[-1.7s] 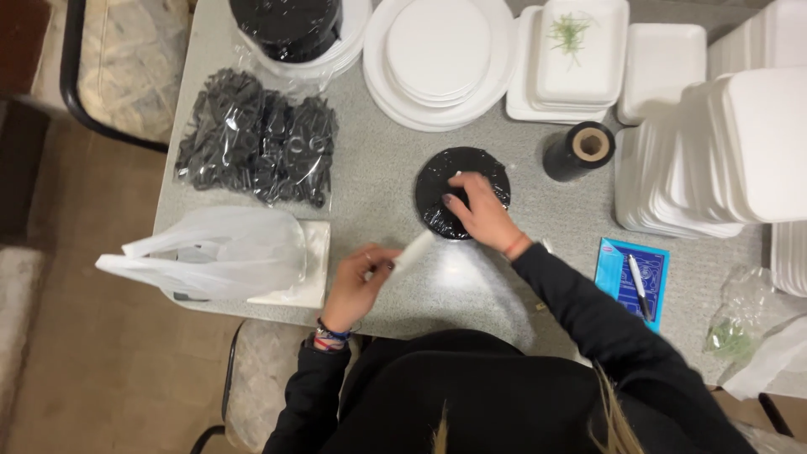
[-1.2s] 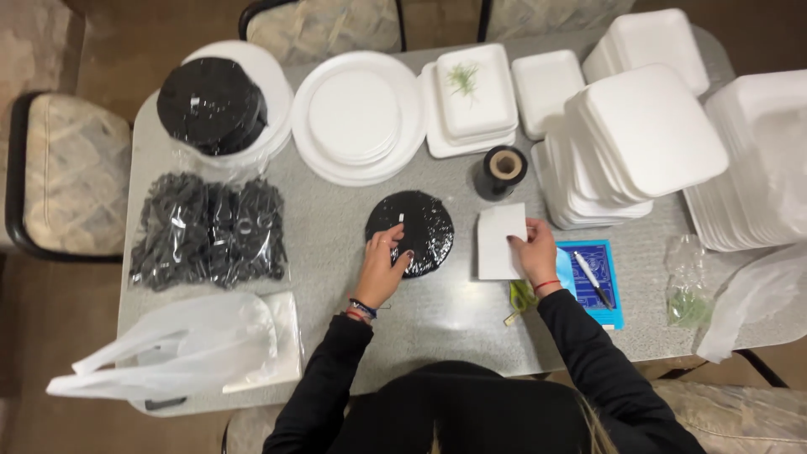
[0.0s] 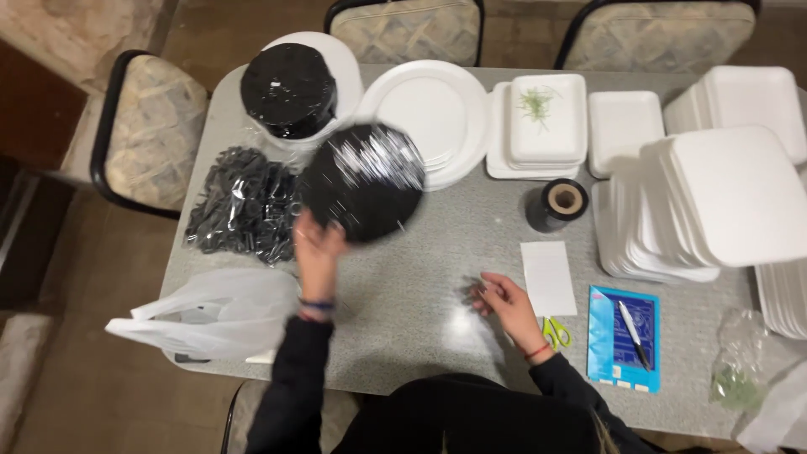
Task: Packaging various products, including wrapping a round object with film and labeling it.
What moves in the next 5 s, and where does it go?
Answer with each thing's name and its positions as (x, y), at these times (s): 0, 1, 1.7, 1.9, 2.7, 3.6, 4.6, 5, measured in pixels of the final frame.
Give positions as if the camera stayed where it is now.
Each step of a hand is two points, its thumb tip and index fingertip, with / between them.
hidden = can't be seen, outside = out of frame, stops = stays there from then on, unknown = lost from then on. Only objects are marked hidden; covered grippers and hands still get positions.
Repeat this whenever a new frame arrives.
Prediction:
round pack wrapped in black film: (362, 183) (278, 87) stops
stack of small white foam discs: (422, 116) (422, 116) (425, 120) (425, 119) (447, 252) (439, 290) (449, 284) (449, 285)
left hand: (339, 227)/(311, 203) (316, 118)/(291, 105) (396, 124)/(373, 127) (400, 127)/(377, 128) (423, 269)/(398, 242) (448, 310)/(425, 265) (472, 323)/(471, 275) (473, 324)/(471, 274)
right hand: (485, 291)/(481, 274) (484, 241)/(476, 244) (453, 101)/(470, 109) (448, 108)/(462, 112) (456, 270)/(481, 217) (463, 310)/(465, 286) (485, 301)/(489, 274) (474, 304)/(489, 268)

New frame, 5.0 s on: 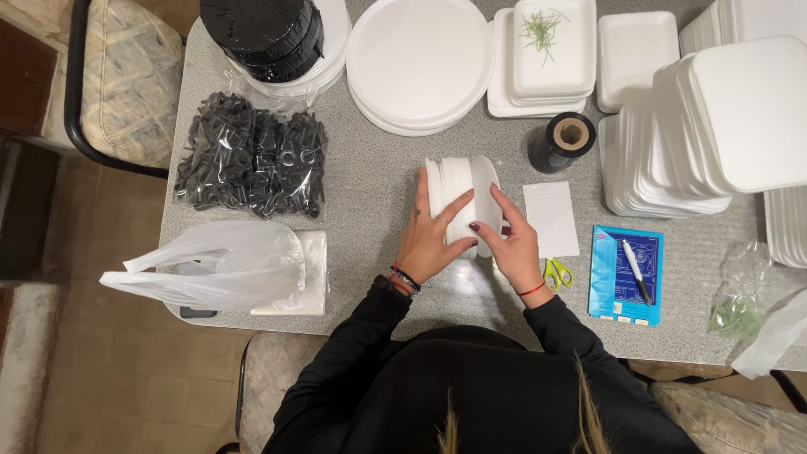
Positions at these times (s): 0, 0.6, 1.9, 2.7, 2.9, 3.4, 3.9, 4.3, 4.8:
left hand: (475, 245)/(472, 192) (474, 244)/(471, 191) (474, 245)/(469, 190) (474, 245)/(469, 188) (474, 245)/(468, 187) (474, 245)/(467, 186) (474, 245)/(466, 185) (474, 246)/(463, 184) (463, 244)/(458, 181)
right hand: (476, 225)/(491, 186) (491, 217)/(490, 189) (471, 226)/(490, 190) (469, 224)/(485, 190) (475, 221)/(487, 190) (470, 221)/(485, 188) (488, 215)/(486, 185) (466, 223)/(481, 191) (483, 214)/(483, 184)

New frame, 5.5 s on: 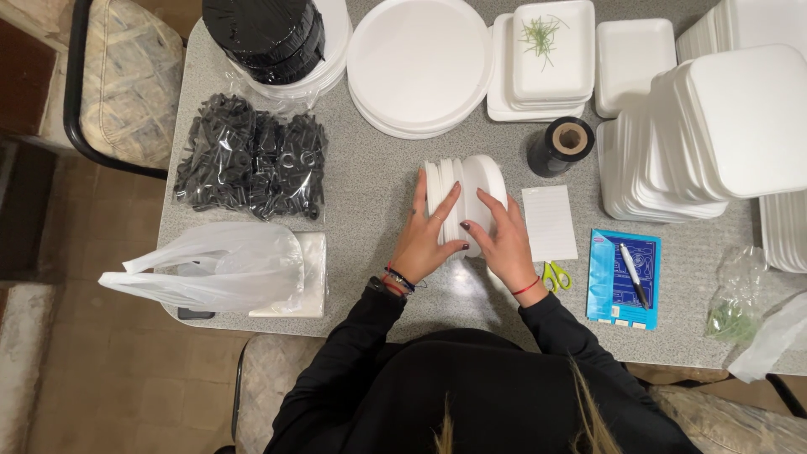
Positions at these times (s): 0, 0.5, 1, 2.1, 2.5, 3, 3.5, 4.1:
stack of small white foam discs: (440, 202) (441, 202) (439, 201) (438, 202) (412, 197) (387, 190) (443, 206) (418, 53)
smaller batch of white foam discs: (483, 204) (481, 205) (479, 205) (489, 204) (491, 205) (474, 193) (504, 172) (504, 172)
left hand: (467, 249)/(460, 185) (468, 249)/(461, 186) (466, 249)/(459, 183) (463, 245)/(458, 183) (411, 227)/(411, 175) (367, 220)/(321, 169) (404, 206)/(385, 168) (391, 91)/(377, 76)
right hand: (465, 226)/(480, 191) (466, 223)/(481, 183) (473, 221)/(482, 183) (480, 223)/(486, 190) (507, 213)/(545, 182) (494, 201)/(525, 181) (491, 207)/(502, 176) (528, 228)/(533, 205)

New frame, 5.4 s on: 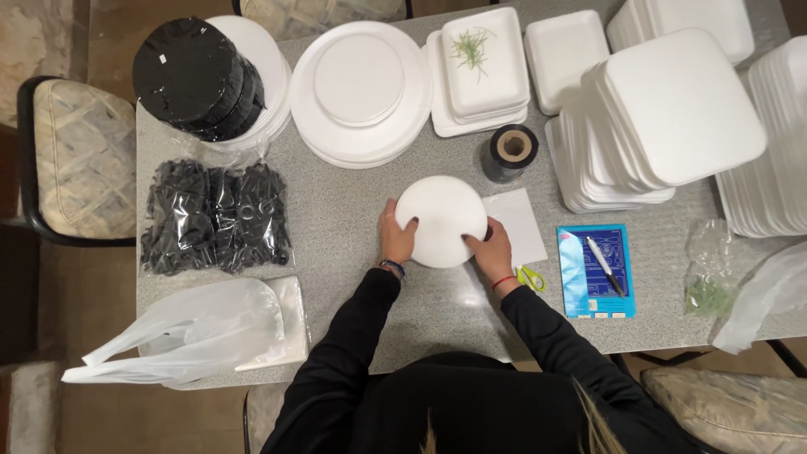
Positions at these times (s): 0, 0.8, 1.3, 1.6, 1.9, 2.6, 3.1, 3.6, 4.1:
white label sheet: (514, 227) (514, 227) (508, 227) (508, 228) (506, 229) (511, 243) (620, 257) (620, 276) (620, 276)
smaller batch of white foam discs: (441, 221) (473, 273) (513, 273) (514, 269) (513, 265) (506, 264) (508, 266) (496, 273) (434, 300)
left hand: (414, 218)/(394, 200) (430, 269)/(410, 240) (450, 273)/(437, 237) (453, 273)/(438, 237) (451, 272)/(437, 236) (453, 272)/(438, 238) (450, 270)/(435, 235) (436, 244)/(404, 220) (404, 287)/(396, 268)
right hand: (465, 235)/(479, 219) (511, 239)/(543, 226) (513, 234)/(533, 223) (499, 234)/(533, 223) (503, 232)/(536, 218) (515, 234)/(511, 210) (623, 264)/(659, 243) (534, 237)/(528, 213) (457, 274)/(469, 264)

